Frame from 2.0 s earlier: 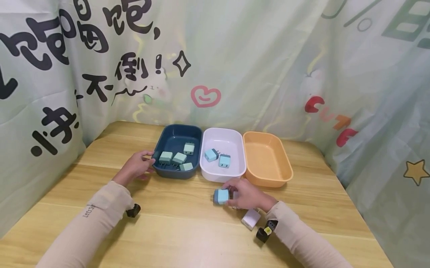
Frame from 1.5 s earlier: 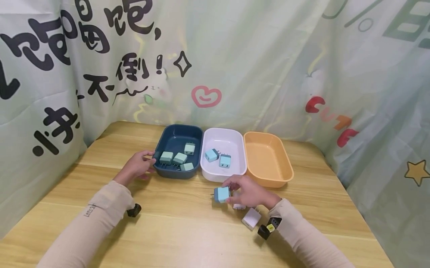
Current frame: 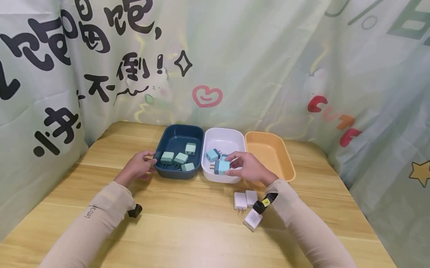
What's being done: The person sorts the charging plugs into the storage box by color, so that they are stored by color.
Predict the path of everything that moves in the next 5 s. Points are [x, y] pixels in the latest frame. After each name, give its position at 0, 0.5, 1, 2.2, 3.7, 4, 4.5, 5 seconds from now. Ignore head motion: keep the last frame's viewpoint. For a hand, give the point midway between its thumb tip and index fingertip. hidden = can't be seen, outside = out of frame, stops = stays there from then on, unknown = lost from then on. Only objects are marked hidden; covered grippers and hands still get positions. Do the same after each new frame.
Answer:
blue charging plug: [222, 167] [223, 159] [223, 152] [223, 142] [225, 143] [227, 141] stops
right hand: [229, 169] [229, 160] [229, 153] [230, 142] [231, 141] [234, 140] [241, 143] [250, 158]

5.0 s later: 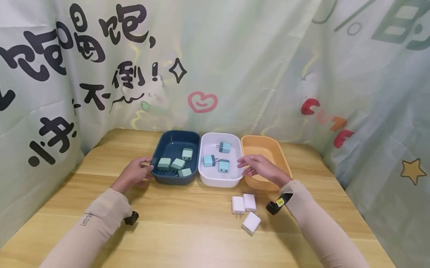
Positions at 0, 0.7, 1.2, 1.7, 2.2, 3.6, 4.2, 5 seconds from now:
white charging plug: [249, 203] [249, 203] [249, 202] [249, 201] [248, 201] [250, 183] [253, 171] [254, 160]
right hand: [245, 161] [252, 194] [252, 201] [251, 205] [251, 204] [254, 186] [257, 173] [258, 162]

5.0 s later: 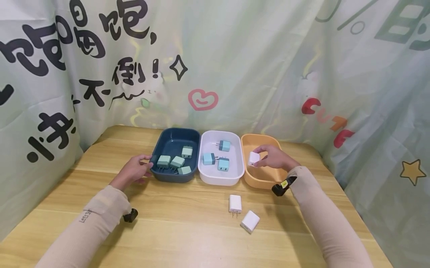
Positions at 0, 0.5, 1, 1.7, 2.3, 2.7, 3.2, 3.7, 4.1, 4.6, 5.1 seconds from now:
white charging plug: [250, 222] [250, 222] [250, 222] [250, 222] [250, 222] [250, 222] [250, 222] [250, 223] [251, 217] [254, 198] [257, 177]
right hand: [258, 161] [258, 158] [259, 156] [261, 152] [263, 169] [260, 190] [258, 215] [258, 224] [260, 219] [263, 201] [266, 179]

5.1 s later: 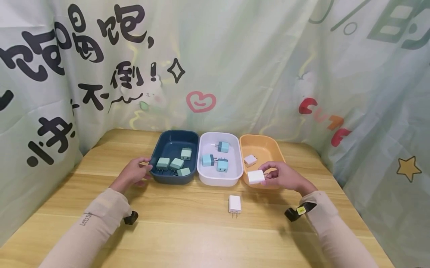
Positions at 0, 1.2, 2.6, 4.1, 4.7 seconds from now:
white charging plug: [256, 177] [261, 159] [263, 163] stops
right hand: [265, 179] [269, 161] [275, 158] [247, 201] [238, 206]

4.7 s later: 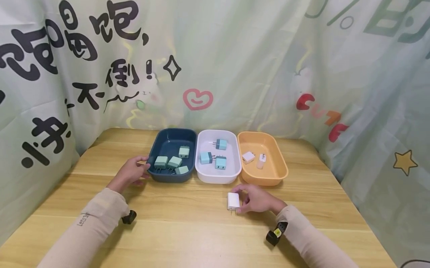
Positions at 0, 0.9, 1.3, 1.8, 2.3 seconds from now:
white charging plug: [233, 201] [246, 178] [250, 167] [251, 161] [252, 160]
right hand: [237, 204] [251, 181] [255, 168] [257, 162] [258, 162]

